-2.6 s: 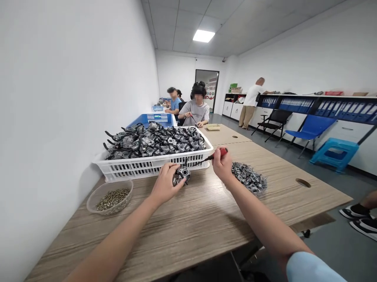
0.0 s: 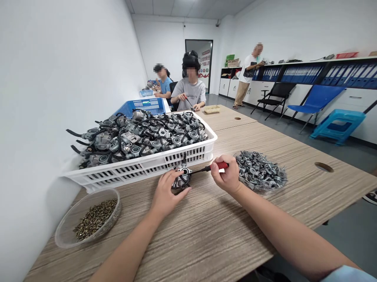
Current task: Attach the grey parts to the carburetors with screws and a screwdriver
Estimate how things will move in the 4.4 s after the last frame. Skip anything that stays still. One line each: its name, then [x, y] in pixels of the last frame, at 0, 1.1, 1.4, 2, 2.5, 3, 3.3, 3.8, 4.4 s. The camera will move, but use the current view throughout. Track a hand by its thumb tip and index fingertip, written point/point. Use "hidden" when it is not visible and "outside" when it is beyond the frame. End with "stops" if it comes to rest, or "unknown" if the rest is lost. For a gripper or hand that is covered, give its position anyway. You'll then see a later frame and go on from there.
red-handled screwdriver: [209, 168] [207, 171] [209, 169] [209, 175] [209, 173] [211, 172] [212, 174] [207, 185] [205, 182]
left hand: [188, 187]/[183, 173] [188, 186]/[184, 175] [188, 187]/[180, 170] [185, 186]/[180, 170] [184, 186]/[181, 177] [185, 187]/[182, 178] [185, 188]/[181, 179] [185, 189]/[176, 185] [185, 190]/[173, 184]
right hand: [213, 163]/[217, 161] [207, 166]/[211, 168] [211, 163]/[218, 159] [211, 167]/[217, 164] [213, 162]/[218, 160] [216, 163]/[223, 159] [215, 165]/[223, 163] [209, 173]/[212, 170] [204, 169]/[206, 166]

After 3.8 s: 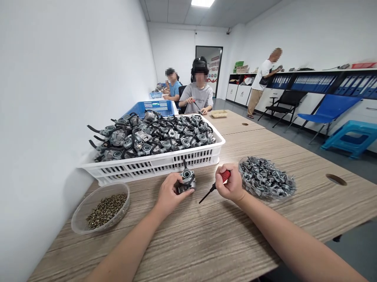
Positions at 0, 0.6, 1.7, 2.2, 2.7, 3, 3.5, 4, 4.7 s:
red-handled screwdriver: [214, 186] [211, 184] [204, 203] stops
left hand: [191, 189]/[183, 185] [192, 190]/[180, 184] [184, 194]/[187, 182] [183, 187]/[185, 182] [185, 189]/[185, 187] [187, 188]/[183, 186] [185, 186]/[183, 185] [189, 193]/[184, 185] [185, 187]/[183, 182]
right hand: [217, 175]/[220, 172] [211, 172]/[214, 168] [196, 189]/[191, 174] [196, 193]/[189, 177] [195, 194]/[190, 177] [193, 192]/[190, 177] [194, 191]/[190, 175] [194, 198]/[189, 176] [192, 188]/[189, 176]

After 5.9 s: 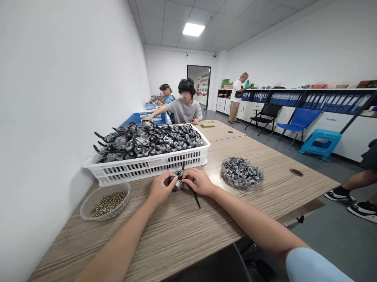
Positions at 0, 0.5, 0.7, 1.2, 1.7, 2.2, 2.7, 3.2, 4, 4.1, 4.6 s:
small grey metal bracket: hidden hidden hidden hidden hidden hidden [236, 152] [203, 160] [186, 178] stops
left hand: [177, 177]/[177, 179] [174, 177]/[177, 176] [174, 177]/[178, 177] [165, 172]/[169, 167] [168, 176]/[163, 166] [170, 177]/[167, 168] [171, 177]/[167, 168] [174, 177]/[174, 171] [183, 181]/[185, 178] stops
right hand: [182, 180]/[182, 180] [190, 179]/[187, 171] [190, 178]/[188, 169] [198, 171]/[196, 164] [215, 159]/[221, 149] [232, 159]/[237, 157] [233, 151]/[235, 150] [203, 162]/[202, 156] [188, 181]/[188, 181] [188, 182]/[188, 181] [185, 188]/[185, 176]

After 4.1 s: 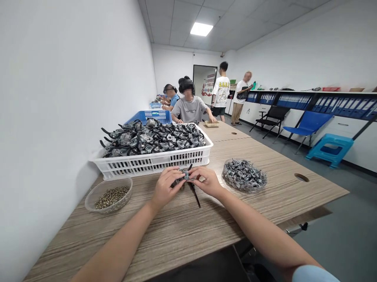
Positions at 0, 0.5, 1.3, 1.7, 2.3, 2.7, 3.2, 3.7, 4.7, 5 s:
carburetor with black hoses: [178, 181] [181, 181] [178, 179] [178, 179] [178, 182] [180, 185] [181, 183] [178, 190] stops
small grey metal bracket: [187, 176] [189, 177] [201, 170] [200, 171] [202, 170] [198, 171] [197, 171] [189, 177] [175, 179] [175, 179]
left hand: [184, 179]/[185, 177] [185, 181]/[187, 179] [183, 185]/[179, 172] [182, 186]/[178, 173] [168, 184]/[180, 181] [170, 188]/[185, 183] [187, 194]/[177, 173] [177, 202]/[177, 180] stops
right hand: [189, 180]/[189, 180] [186, 187]/[186, 174] [196, 171]/[196, 169] [195, 172]/[195, 168] [196, 171]/[197, 168] [194, 173]/[195, 170] [193, 173]/[195, 169] [188, 180]/[189, 175] [179, 181]/[176, 178] [179, 181]/[175, 177]

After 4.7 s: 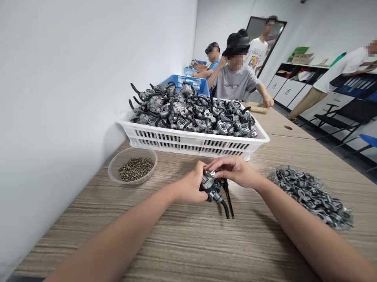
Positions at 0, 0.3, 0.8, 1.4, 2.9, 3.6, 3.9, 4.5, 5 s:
small brass screw: hidden hidden hidden hidden hidden [224, 183] [226, 184] [234, 154] hidden
left hand: [207, 195]/[207, 175] [205, 195]/[207, 175] [175, 157]/[173, 159] [143, 176]/[138, 173] [142, 157]/[139, 162] [224, 191]/[232, 193] [220, 187]/[233, 189] [213, 173]/[222, 173] [205, 165]/[206, 166]
right hand: [214, 177]/[210, 171] [214, 177]/[209, 170] [224, 165]/[220, 152] [234, 174]/[234, 163] [234, 174]/[232, 167] [227, 183]/[221, 182] [229, 188]/[223, 187] [236, 157]/[232, 159] [227, 129]/[228, 123]

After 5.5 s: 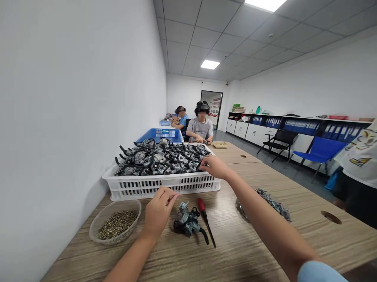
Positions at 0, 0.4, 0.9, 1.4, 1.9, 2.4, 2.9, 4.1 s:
small grey metal bracket: [184, 207] [184, 207] [184, 207] [184, 207] [184, 207] [184, 207] [184, 207] [178, 191]
small brass screw: hidden hidden [196, 174] [184, 190] [184, 202] [186, 204] [185, 203] [181, 189]
left hand: [177, 194]/[177, 197] [180, 195]/[179, 200] [183, 195]/[183, 193] [183, 195]/[182, 197] [170, 204]/[174, 200] [171, 212]/[175, 213] [183, 213]/[187, 202] [179, 193]/[179, 189]
right hand: [200, 167]/[201, 167] [209, 165]/[210, 167] [197, 173]/[197, 177] [186, 191]/[186, 191] [189, 200]/[187, 205] [190, 201]/[190, 206] [188, 202]/[189, 205] [184, 191]/[180, 190]

